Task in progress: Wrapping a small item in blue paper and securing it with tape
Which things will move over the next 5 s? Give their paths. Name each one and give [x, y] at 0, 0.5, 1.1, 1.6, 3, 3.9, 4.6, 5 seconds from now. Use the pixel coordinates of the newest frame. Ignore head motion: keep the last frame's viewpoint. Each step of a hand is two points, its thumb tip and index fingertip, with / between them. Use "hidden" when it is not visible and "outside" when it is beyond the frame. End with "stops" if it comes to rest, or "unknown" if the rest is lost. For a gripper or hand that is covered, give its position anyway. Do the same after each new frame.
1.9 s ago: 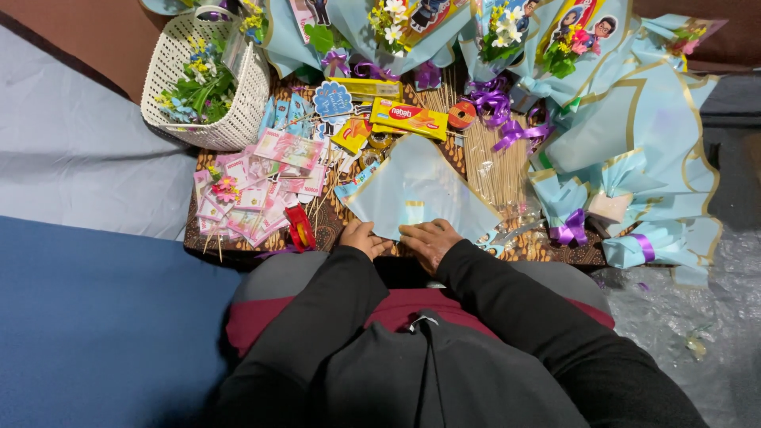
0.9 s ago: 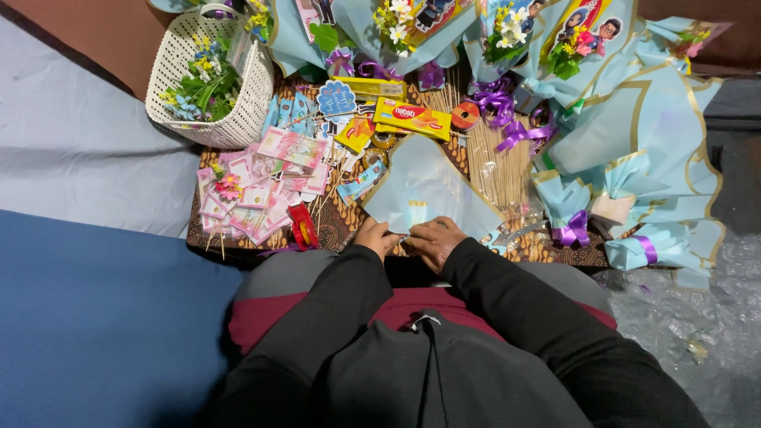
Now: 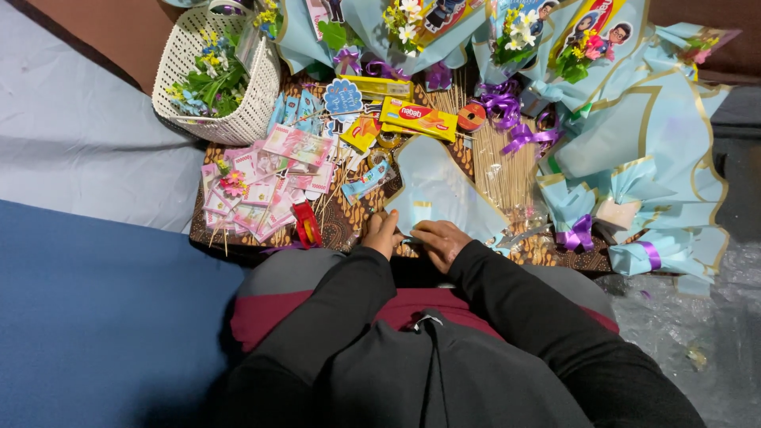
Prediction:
left hand: [396, 207]/[378, 212] [409, 219]/[388, 218] [399, 206]/[378, 212] [395, 160]/[393, 170] [360, 177]/[356, 177] [398, 221]/[394, 225] [398, 216]/[394, 222] [397, 215]/[392, 219]

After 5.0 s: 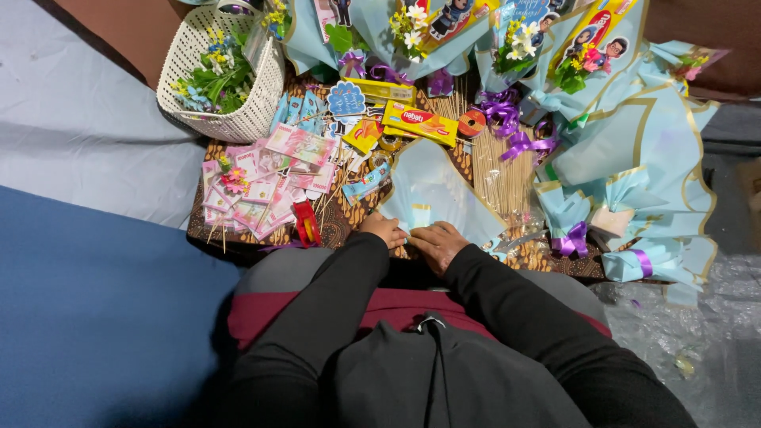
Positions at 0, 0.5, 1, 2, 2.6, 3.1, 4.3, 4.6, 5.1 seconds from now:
red tape dispenser: [306, 222] [306, 222] [306, 222] [306, 222] [306, 222] [314, 214] [380, 233] [382, 234] [389, 233]
left hand: [398, 219]/[392, 222] [398, 219]/[393, 222] [393, 220]/[391, 222] [379, 200]/[378, 201] [345, 222]/[340, 222] [317, 229]/[299, 222] [366, 245]/[380, 219] [368, 247]/[379, 211] [364, 247]/[378, 223]
right hand: [417, 256]/[407, 238] [419, 259]/[406, 241] [420, 256]/[407, 237] [414, 256]/[405, 236] [415, 254]/[406, 234] [423, 250]/[411, 223] [419, 257]/[411, 229] [419, 255]/[411, 225] [417, 244]/[410, 223]

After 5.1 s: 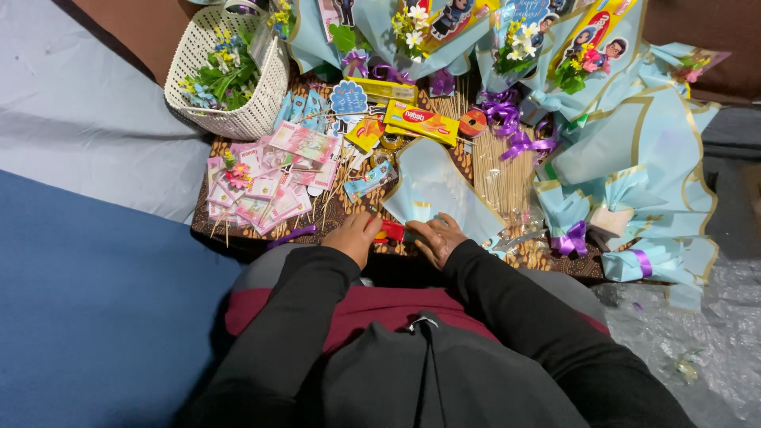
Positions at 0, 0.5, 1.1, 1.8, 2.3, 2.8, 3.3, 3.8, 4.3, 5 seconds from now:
red tape dispenser: [389, 231] [391, 233] [370, 220] [361, 217] stops
left hand: [364, 245]/[378, 221] [380, 247]/[392, 230] [350, 234]/[361, 199] [412, 263]/[412, 261] [412, 264]/[410, 264] [410, 269]/[409, 265] [419, 272]/[415, 260] [419, 273]/[414, 259] [417, 273]/[412, 262] [415, 279]/[408, 271]
right hand: [417, 242]/[410, 221] [418, 244]/[405, 224] [424, 246]/[414, 227] [429, 247]/[415, 218] [432, 240]/[413, 208] [433, 241]/[414, 207] [434, 241]/[415, 207] [428, 241]/[412, 204] [432, 238]/[414, 203] [384, 232]/[388, 215]

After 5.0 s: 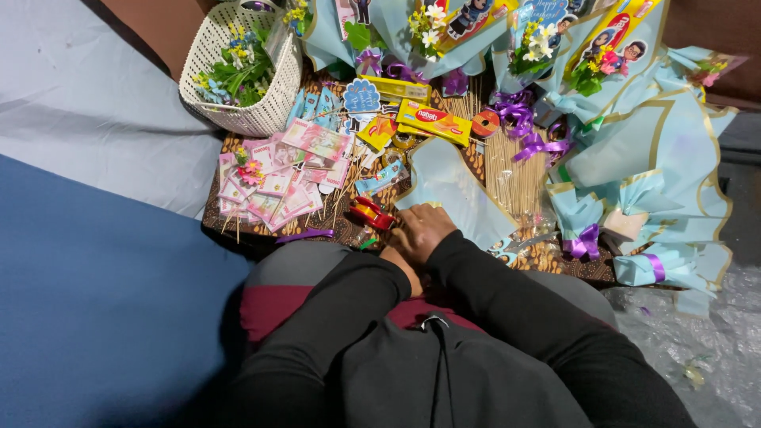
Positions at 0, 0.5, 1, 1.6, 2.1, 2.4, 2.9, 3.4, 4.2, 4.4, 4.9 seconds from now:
red tape dispenser: [372, 214] [364, 213] [470, 231] [450, 272] [446, 271] [446, 271] [450, 270] [450, 267] [445, 268] [448, 269] [513, 181]
left hand: [425, 280]/[417, 271] [425, 272]/[417, 254] [439, 278]/[430, 250] [439, 286]/[440, 256] [436, 285]/[438, 258] [435, 283]/[436, 256] [435, 284]/[436, 258] [435, 283]/[435, 259] [433, 283]/[435, 256] [444, 284]/[438, 256] [446, 287]/[438, 253]
right hand: [395, 231]/[399, 214] [379, 228]/[388, 212] [480, 250]/[497, 242] [465, 284]/[478, 270] [460, 279]/[458, 268] [463, 279]/[466, 274] [483, 274]/[485, 273] [473, 264]/[473, 266] [466, 282]/[464, 251] [466, 283]/[469, 250] [523, 193]/[550, 157]

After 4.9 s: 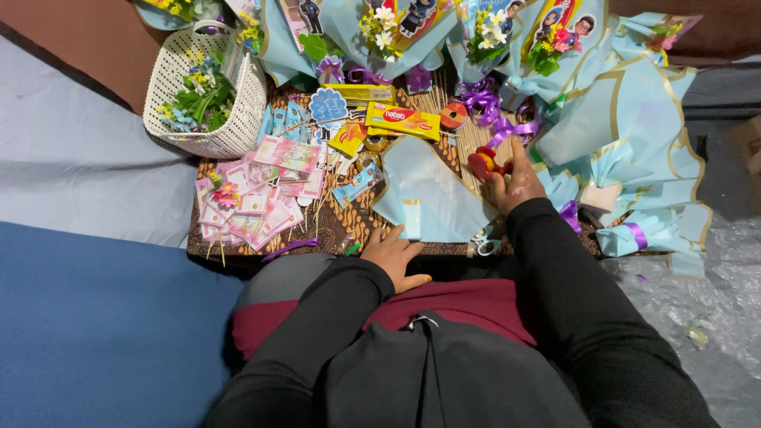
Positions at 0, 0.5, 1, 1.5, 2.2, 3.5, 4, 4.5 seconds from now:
left hand: [430, 279]/[420, 246] [429, 283]/[418, 253] [423, 288]/[411, 261] [422, 288]/[408, 262] [417, 286]/[406, 264] [384, 225]/[387, 228] [382, 224]/[381, 228] [391, 254]/[395, 229]
right hand: [495, 176]/[516, 136] [427, 227]/[423, 219] [400, 228]/[401, 225] [399, 222]/[403, 218] stops

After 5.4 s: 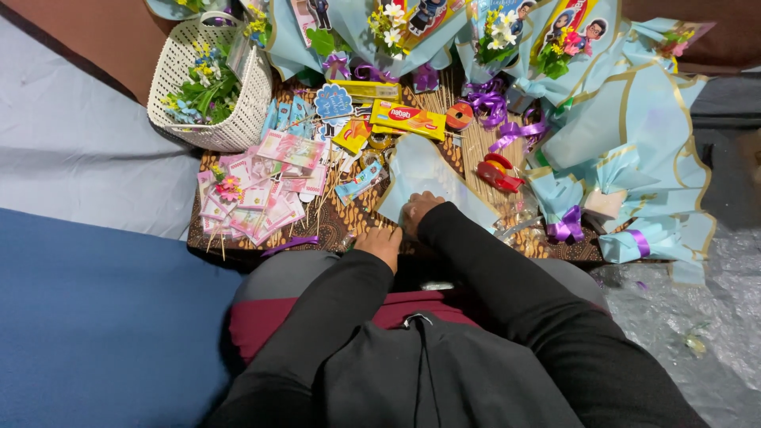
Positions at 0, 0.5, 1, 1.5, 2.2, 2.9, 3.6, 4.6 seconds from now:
light blue gold-edged wrapping paper: [429, 185] [428, 185] [425, 185] [426, 185] [417, 188] [410, 186] [400, 157] [391, 153]
left hand: [395, 252]/[398, 228] [391, 239]/[403, 221] [389, 249]/[390, 237] [395, 227]/[386, 219] [406, 234]/[397, 232] [402, 227]/[390, 220] [378, 221]/[376, 210] [388, 219]/[384, 218]
right hand: [404, 219]/[408, 219] [407, 219]/[408, 214] [409, 220]/[410, 220] [406, 224]/[410, 221] [407, 227]/[410, 223] [409, 226]/[411, 222] [403, 227]/[398, 198] [403, 218]/[408, 218]

